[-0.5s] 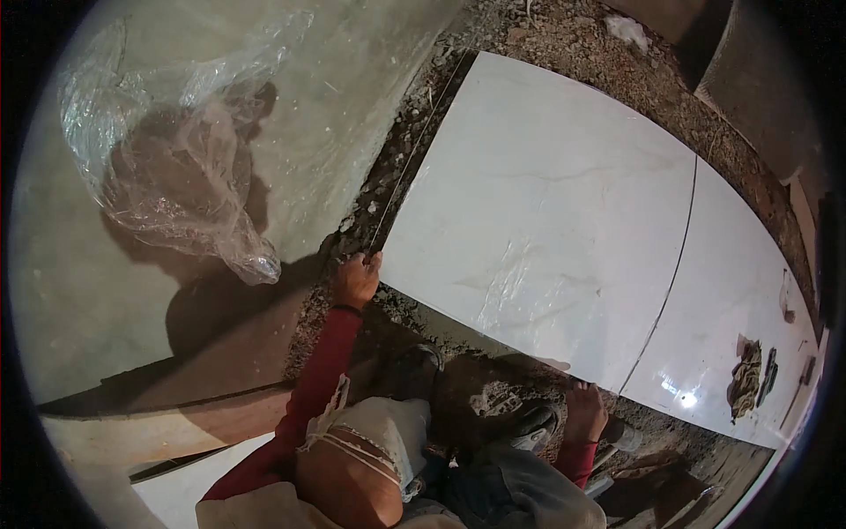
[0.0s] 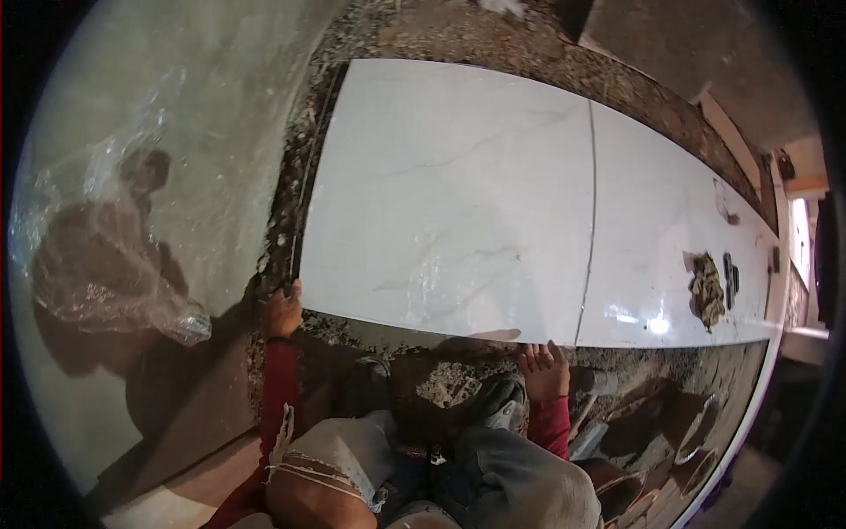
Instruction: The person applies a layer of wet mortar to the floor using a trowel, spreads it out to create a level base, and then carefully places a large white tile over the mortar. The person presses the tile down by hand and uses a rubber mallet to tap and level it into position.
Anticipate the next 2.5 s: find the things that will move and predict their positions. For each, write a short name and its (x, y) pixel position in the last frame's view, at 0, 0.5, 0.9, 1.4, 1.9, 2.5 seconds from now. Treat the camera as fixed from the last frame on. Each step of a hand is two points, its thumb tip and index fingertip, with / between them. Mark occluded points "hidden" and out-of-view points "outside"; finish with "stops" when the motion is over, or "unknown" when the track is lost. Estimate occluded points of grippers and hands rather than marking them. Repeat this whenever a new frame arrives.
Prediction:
left hand: (298, 282)/(286, 287) (293, 281)/(273, 293) (286, 290)/(275, 297) (280, 266)/(278, 283) (283, 235)/(281, 253) (248, 261)/(254, 296)
right hand: (556, 346)/(544, 339) (557, 345)/(541, 340) (555, 347)/(542, 343) (567, 341)/(557, 336) (605, 323)/(593, 333) (622, 281)/(609, 310)

